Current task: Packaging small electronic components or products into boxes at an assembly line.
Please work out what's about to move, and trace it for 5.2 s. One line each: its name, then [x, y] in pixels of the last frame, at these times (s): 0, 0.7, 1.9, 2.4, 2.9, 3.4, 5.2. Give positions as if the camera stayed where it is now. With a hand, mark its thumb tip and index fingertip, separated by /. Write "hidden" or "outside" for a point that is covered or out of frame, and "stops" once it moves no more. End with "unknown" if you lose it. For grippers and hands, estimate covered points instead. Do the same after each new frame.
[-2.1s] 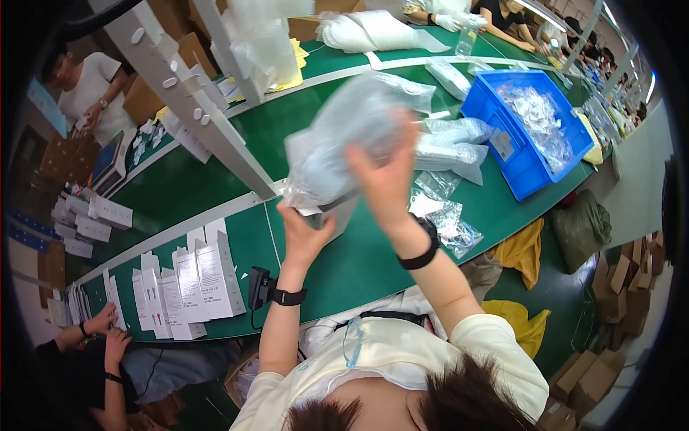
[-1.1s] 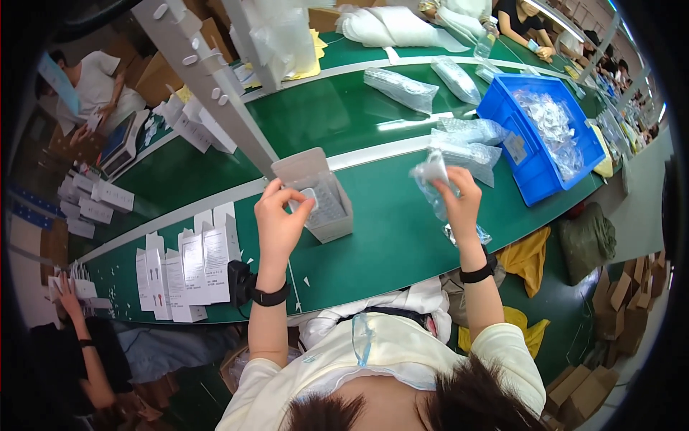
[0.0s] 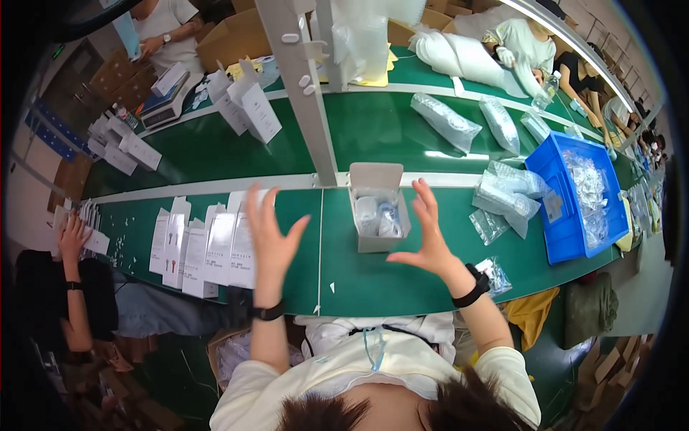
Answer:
white carton: [378, 210] [376, 109] [325, 101] stops
white carton: [247, 246] [292, 264] [383, 200] [362, 191] [377, 187] [380, 188] [341, 105]
bubble-wrapped handheld fan: [368, 213] [374, 105] [369, 91] hidden hidden hidden hidden
bubble-wrapped handheld fan: [446, 122] [446, 122] [444, 136] [384, 164] [389, 189] stops
bubble-wrapped handheld fan: [500, 126] [500, 126] [500, 126] [500, 126] [500, 126] [500, 126] [418, 108]
bubble-wrapped handheld fan: [537, 128] [537, 128] [537, 128] [537, 128] [537, 128] [537, 128] [507, 137]
small clear accessory bag: [389, 219] [383, 107] hidden hidden hidden hidden hidden
small clear accessory bag: [493, 277] [493, 277] [493, 277] [493, 277] [493, 277] [478, 230] hidden
left hand: [301, 223]/[277, 194] [297, 255]/[273, 220] [402, 203]/[371, 178] [390, 209]/[354, 189] [388, 215]/[353, 181] [372, 195]/[365, 193] [420, 137]/[425, 120]
right hand: [384, 245]/[396, 203] [385, 135]/[394, 97] [446, 134]/[490, 116] [377, 200]/[392, 163] [453, 234]/[465, 214] [477, 239]/[491, 222] [511, 167]/[520, 150]

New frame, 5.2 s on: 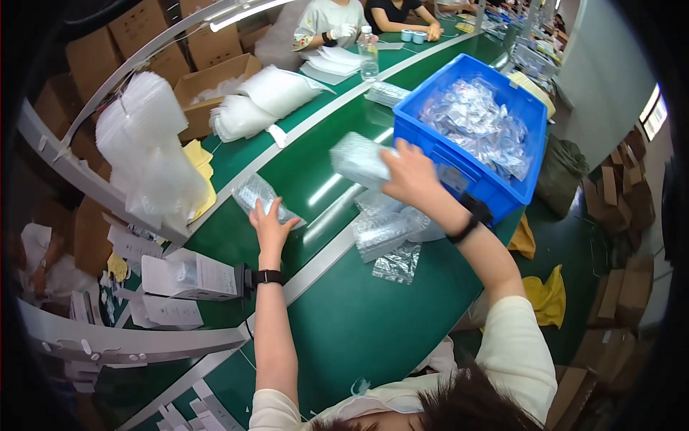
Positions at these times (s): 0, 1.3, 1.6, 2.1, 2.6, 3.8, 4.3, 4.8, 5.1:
bubble-wrapped handheld fan: [264, 200] [363, 254] stops
bubble-wrapped handheld fan: [364, 162] [481, 227] stops
bunch of clear accessory bags: hidden [456, 112] [462, 95] [326, 259] [322, 306] [325, 315] [347, 300] hidden hidden
bunch of clear accessory bags: hidden hidden hidden hidden hidden [480, 106] [504, 55] [301, 307] [292, 358]
left hand: [288, 221]/[280, 202] [365, 308]/[348, 295] [369, 309]/[353, 292] [282, 310]/[271, 291] [291, 317]/[287, 297] [306, 335]/[302, 326] [325, 312]/[315, 292] [334, 309]/[317, 295] [312, 343]/[303, 331]
right hand: [391, 184]/[388, 159] [451, 128]/[454, 108] [476, 86]/[485, 78] [349, 258]/[347, 241] [355, 321]/[331, 276] [483, 114]/[487, 105] [508, 59]/[515, 55] [302, 290]/[305, 253] [309, 332]/[296, 320]

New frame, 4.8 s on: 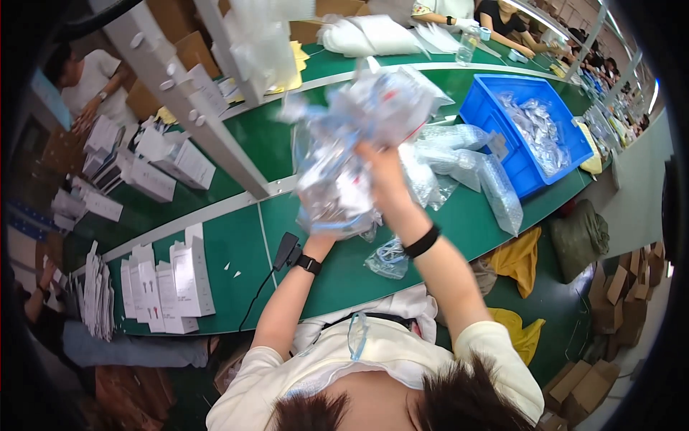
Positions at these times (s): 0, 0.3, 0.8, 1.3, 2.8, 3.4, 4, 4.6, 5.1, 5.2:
white carton: [193, 275] [193, 275] [193, 275] [193, 275] [293, 229] [275, 211] [266, 203] [256, 228] [198, 227] [197, 216]
bubble-wrapped handheld fan: [419, 93] [419, 93] [419, 93] [419, 93] [419, 93] [369, 114] [295, 133] [262, 168] [199, 224] [195, 212]
bunch of clear accessory bags: [361, 135] [317, 204] [309, 218] [330, 240] stops
small clear accessory bag: hidden hidden hidden hidden hidden hidden hidden hidden [266, 170] [280, 165]
left hand: [350, 212]/[342, 191] [312, 242]/[312, 224] [263, 256]/[264, 252] [229, 239]/[212, 223] [295, 268]/[263, 211] [279, 235]/[251, 205] [293, 213]/[256, 195] [287, 237]/[235, 225] [221, 244]/[175, 238] [212, 235]/[169, 232]
right hand: [353, 145]/[365, 124] [326, 211]/[323, 190] [327, 217]/[307, 183] [295, 153]/[288, 151] [320, 246]/[281, 190] [356, 109]/[354, 81] [265, 139]/[306, 84] [237, 186]/[250, 151] [272, 149]/[268, 136] [277, 153]/[274, 140]

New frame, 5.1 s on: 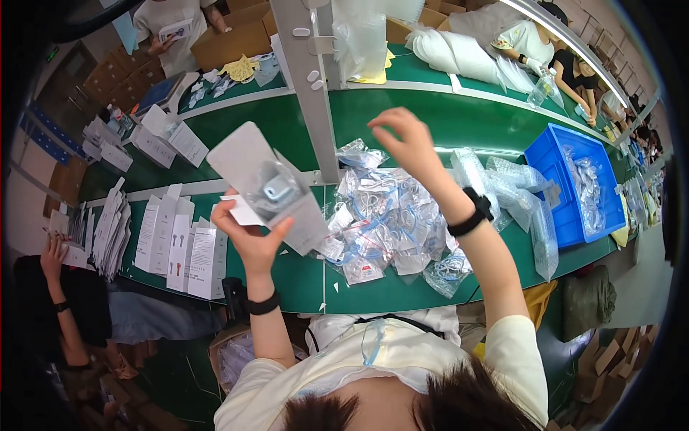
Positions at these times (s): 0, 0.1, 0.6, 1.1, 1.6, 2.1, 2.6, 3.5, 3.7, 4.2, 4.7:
white carton: [269, 192] [268, 179] [293, 190] [298, 187] [298, 189] [302, 194] [299, 188] [448, 90] [356, 87] stops
white carton: [207, 256] [207, 256] [207, 256] [207, 256] [207, 256] [207, 256] [207, 256] [237, 239] [267, 217] [364, 165] [338, 157]
bubble-wrapped handheld fan: [474, 181] [474, 181] [474, 181] [474, 181] [474, 181] [474, 181] [474, 181] [474, 181] [477, 187] [503, 129] [384, 135]
bubble-wrapped handheld fan: [273, 189] [270, 174] [296, 191] [302, 188] [303, 188] [303, 188] [303, 188] [435, 96] [418, 93] hidden hidden
small clear accessory bag: [361, 155] [362, 154] [387, 197] [393, 190] [367, 149] [299, 202] [308, 192] [440, 97] hidden hidden hidden
left hand: [294, 218]/[241, 195] [283, 205]/[232, 187] [309, 218]/[268, 197] [310, 211]/[296, 190] [294, 206]/[295, 196] [285, 190]/[280, 187] [235, 204]/[212, 188] [244, 248]/[227, 208] [281, 260]/[243, 201] [377, 204]/[336, 168] [370, 194]/[322, 169]
right hand: [374, 137]/[371, 122] [364, 142]/[363, 128] [391, 196]/[383, 191] [394, 194]/[386, 186] [380, 137]/[384, 112] [309, 201]/[302, 196] [314, 213]/[307, 176] [432, 112]/[458, 79] [456, 175]/[469, 147] [498, 130]/[520, 95] [364, 140]/[393, 102]

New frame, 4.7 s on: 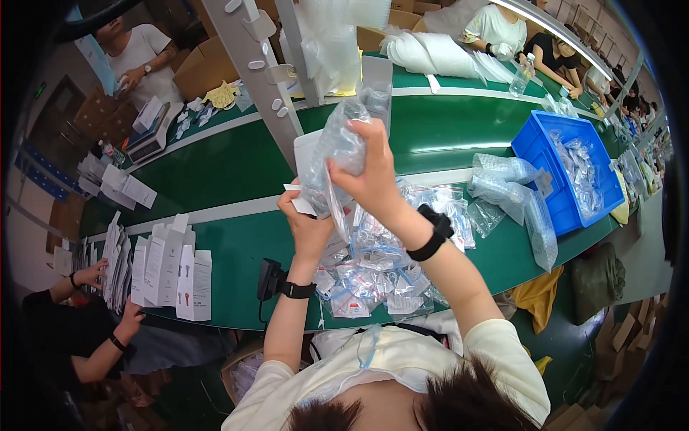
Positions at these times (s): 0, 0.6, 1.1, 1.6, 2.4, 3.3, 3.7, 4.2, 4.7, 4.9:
white carton: [314, 178] [328, 203] [330, 215] [326, 213] [339, 200] [370, 109] stops
white carton: hidden hidden hidden [162, 260] [162, 260] [284, 271] [280, 268] [303, 205] [361, 209] [348, 216]
bubble-wrapped handheld fan: [336, 159] [330, 203] [327, 211] [330, 209] [335, 206] [373, 100] [373, 100] hidden hidden hidden
bubble-wrapped handheld fan: [500, 195] [500, 195] [500, 195] [500, 195] [500, 195] [500, 195] [492, 188] [496, 210] [434, 152] [369, 169]
small clear accessory bag: hidden [370, 187] [333, 189] [318, 208] [346, 224] hidden hidden hidden hidden hidden
left hand: [351, 209]/[300, 191] [353, 222]/[302, 187] [318, 204]/[307, 203] [310, 203]/[305, 202] [220, 228]/[188, 204] [285, 282]/[257, 251] [280, 258]/[266, 228] [325, 237]/[285, 192] [376, 217]/[333, 187] [360, 213]/[313, 197]
right hand: [332, 160]/[354, 118] [369, 167]/[366, 153] [366, 196]/[357, 178] [335, 217]/[323, 208] [352, 233]/[359, 169] [460, 176]/[463, 159] [492, 200]/[491, 180] [491, 201]/[489, 162] [421, 112]/[475, 68] [334, 169]/[341, 116]

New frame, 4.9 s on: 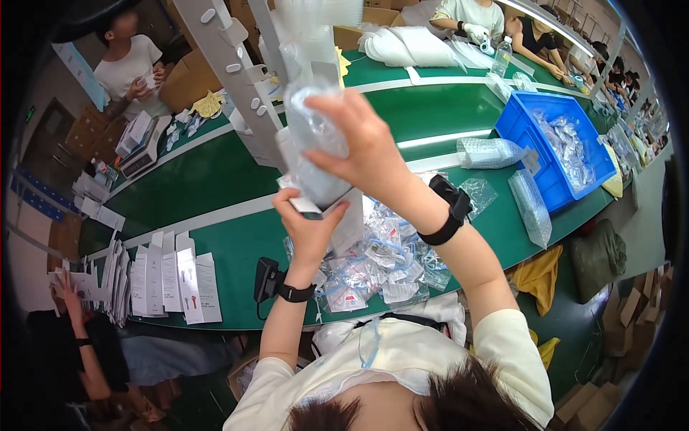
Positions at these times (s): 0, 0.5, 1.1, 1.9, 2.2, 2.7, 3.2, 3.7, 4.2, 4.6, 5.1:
white carton: [328, 205] [325, 196] [305, 199] [314, 203] [302, 197] [306, 187] [295, 195] [401, 96] [395, 84] stops
white carton: [189, 282] [189, 282] [189, 282] [189, 282] [189, 282] [189, 282] [189, 282] [193, 269] [255, 242] [296, 200] [378, 208]
bubble-wrapped handheld fan: [318, 140] [318, 144] [304, 204] hidden hidden hidden [301, 206] [398, 101] [390, 92] [390, 92] hidden
bubble-wrapped handheld fan: [490, 153] [490, 153] [490, 153] [490, 153] [490, 153] [490, 153] [490, 153] [490, 153] [490, 153] [495, 146] [435, 126]
small clear accessory bag: hidden hidden [360, 176] [319, 208] [311, 211] [311, 211] [311, 210] [408, 106] hidden hidden hidden
left hand: [344, 204]/[296, 192] [350, 215]/[310, 197] [326, 226]/[285, 193] [306, 205]/[298, 205] [306, 199]/[298, 201] [313, 201]/[306, 201] [213, 289]/[190, 266] [207, 288]/[179, 263] [263, 282]/[244, 239] [289, 277]/[255, 221] [384, 208]/[346, 169]
right hand: [310, 160]/[311, 109] [346, 161]/[341, 126] [373, 165]/[373, 150] [352, 201]/[335, 190] [336, 241]/[330, 226] [319, 242]/[320, 226] [316, 231]/[319, 182] [400, 132]/[413, 93] [430, 148]/[424, 112] [478, 157]/[469, 139] [448, 104]/[474, 85]

